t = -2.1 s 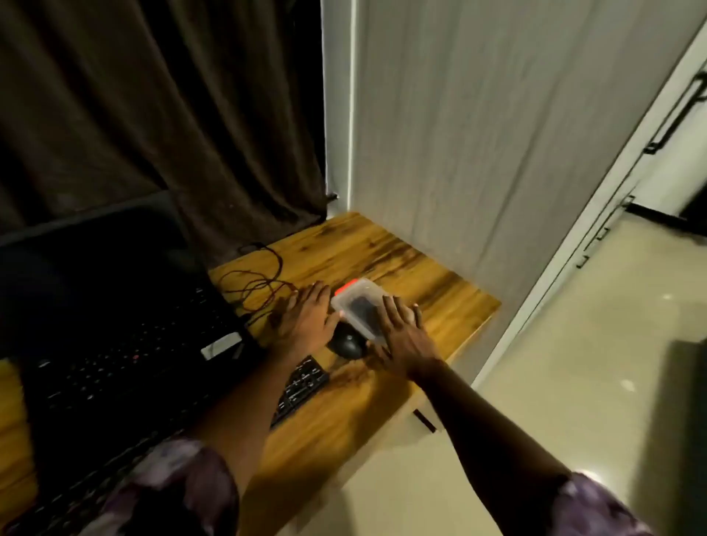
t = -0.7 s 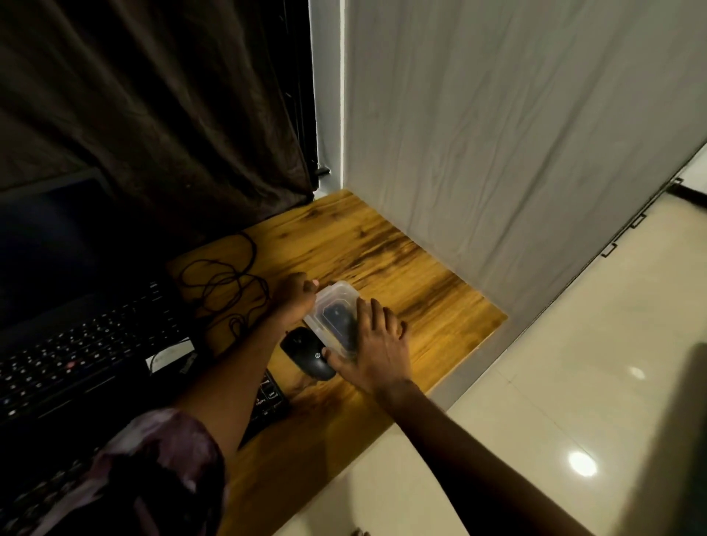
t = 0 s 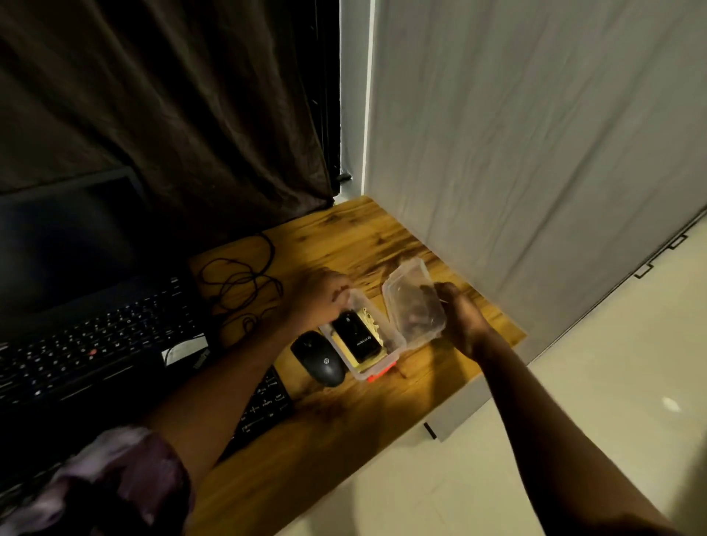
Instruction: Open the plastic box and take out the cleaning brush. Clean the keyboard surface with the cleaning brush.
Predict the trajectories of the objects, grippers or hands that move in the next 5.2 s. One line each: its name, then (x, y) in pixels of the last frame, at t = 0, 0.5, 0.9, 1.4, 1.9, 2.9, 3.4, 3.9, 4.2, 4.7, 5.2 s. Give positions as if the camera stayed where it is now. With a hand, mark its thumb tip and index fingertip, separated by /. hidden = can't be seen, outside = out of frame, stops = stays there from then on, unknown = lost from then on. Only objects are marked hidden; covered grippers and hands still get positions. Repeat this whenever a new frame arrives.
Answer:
clear plastic box lid: (414, 302) (404, 310) (406, 317) (411, 310) stops
black cleaning brush: (357, 336) (360, 334) (365, 335) (295, 315) (169, 395) outside outside outside outside outside outside
left hand: (347, 291)/(350, 289) (369, 325)/(346, 305) (375, 338)/(362, 307) (289, 296)/(286, 284) (155, 389)/(159, 365) outside unknown
right hand: (433, 288)/(415, 294) (422, 299)/(431, 305) (416, 307)/(418, 302) (301, 314)/(287, 315) (165, 390)/(159, 400) outside outside outside outside outside outside

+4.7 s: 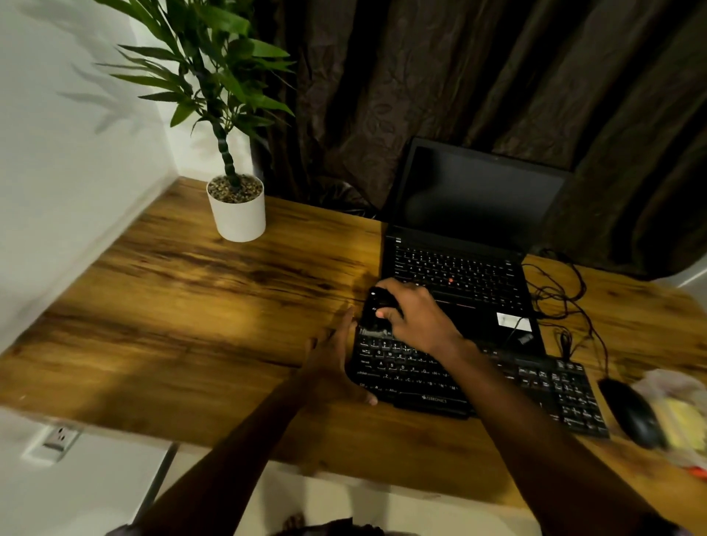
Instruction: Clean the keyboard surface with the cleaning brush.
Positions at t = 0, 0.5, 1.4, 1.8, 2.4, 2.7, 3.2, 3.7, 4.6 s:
black cleaning brush: (378, 312) (391, 312) (413, 312) (415, 314) (446, 322) (440, 322) (457, 323) (473, 326) (490, 331)
right hand: (381, 312)/(375, 288) (394, 315)/(389, 288) (415, 316)/(409, 289) (415, 319)/(411, 292) (456, 327)/(448, 299) (446, 325)/(439, 301) (463, 328)/(455, 302) (485, 330)/(476, 304) (505, 339)/(499, 311)

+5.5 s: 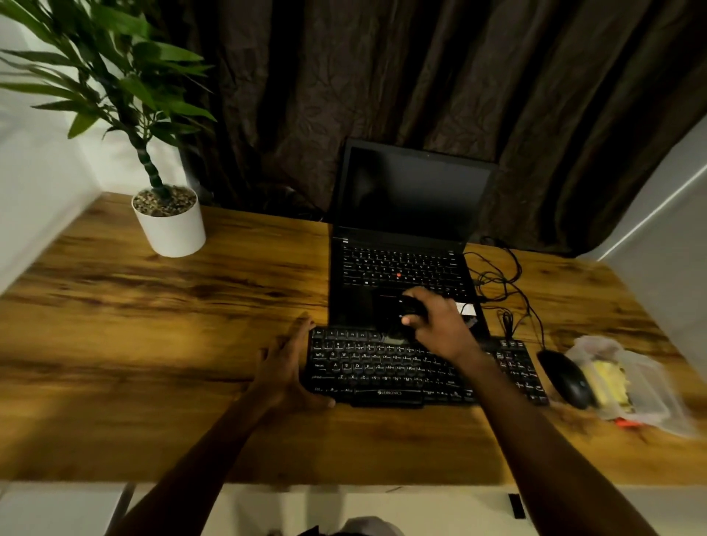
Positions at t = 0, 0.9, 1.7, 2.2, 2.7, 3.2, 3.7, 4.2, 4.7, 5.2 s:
black cleaning brush: (402, 317) (349, 314) (323, 319) (315, 325) (331, 321) (330, 323) (352, 324) (369, 322) (381, 324) (393, 326)
right hand: (409, 321)/(402, 299) (352, 317)/(347, 292) (328, 322)/(318, 297) (318, 327)/(309, 306) (332, 321)/(326, 302) (333, 323)/(323, 298) (356, 323)/(348, 295) (371, 322)/(362, 291) (387, 324)/(375, 295) (401, 325)/(389, 296)

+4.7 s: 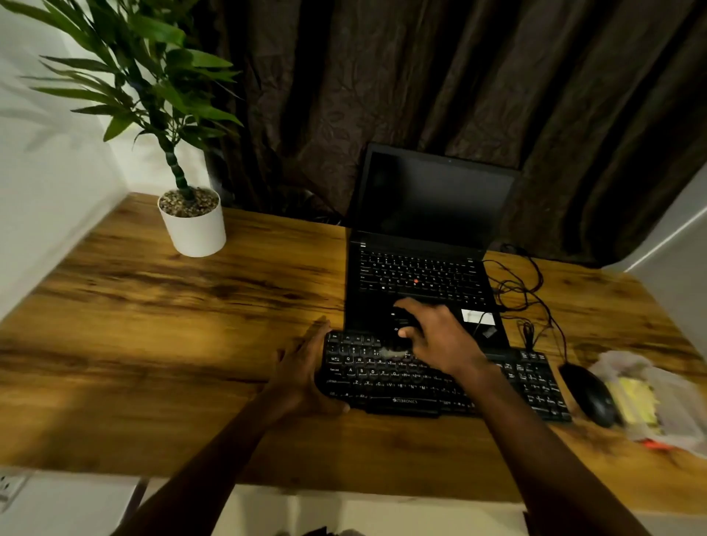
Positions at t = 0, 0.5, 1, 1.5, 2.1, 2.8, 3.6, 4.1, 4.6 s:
black cleaning brush: (399, 330) (411, 333) (422, 334) (429, 334) (429, 336) (475, 340) (464, 341) (445, 342) (468, 350)
right hand: (405, 331)/(393, 301) (419, 332)/(407, 303) (430, 335)/(420, 305) (437, 335)/(426, 306) (438, 340)/(427, 312) (485, 345)/(472, 317) (480, 350)/(468, 321) (459, 350)/(447, 323) (486, 357)/(473, 325)

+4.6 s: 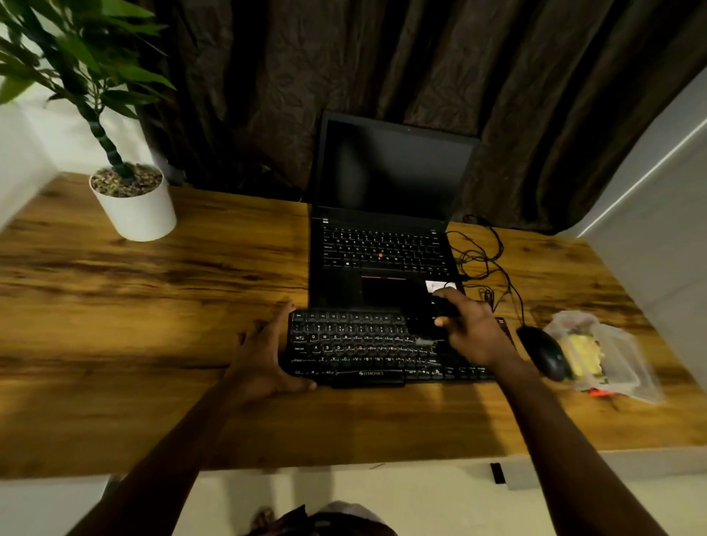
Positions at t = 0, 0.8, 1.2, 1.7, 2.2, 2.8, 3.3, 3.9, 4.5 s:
black cleaning brush: (431, 319) (422, 320) (420, 317) (401, 317) (388, 318) (367, 314) (360, 314) (354, 317) (323, 317)
right hand: (447, 325)/(434, 295) (433, 322)/(420, 292) (431, 320)/(418, 287) (410, 321)/(397, 290) (395, 320)/(383, 289) (375, 314)/(363, 284) (369, 315)/(353, 286) (361, 318)/(347, 289) (326, 318)/(315, 291)

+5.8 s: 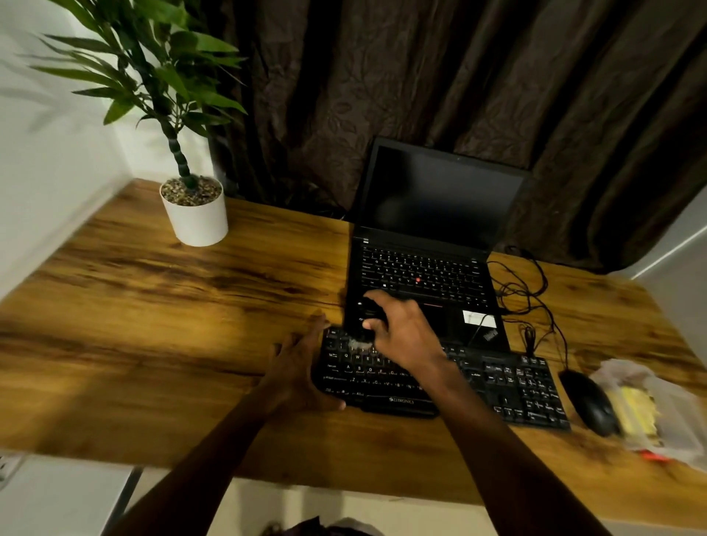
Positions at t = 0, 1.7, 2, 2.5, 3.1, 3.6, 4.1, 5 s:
black cleaning brush: (363, 323) (347, 342) (345, 344) (341, 347) (364, 348) (383, 346) (382, 349) (404, 347)
right hand: (365, 323)/(362, 292) (349, 340)/(340, 315) (347, 343)/(342, 316) (342, 346)/(334, 318) (369, 347)/(359, 317) (383, 346)/(379, 310) (384, 347)/(376, 313) (405, 345)/(399, 315)

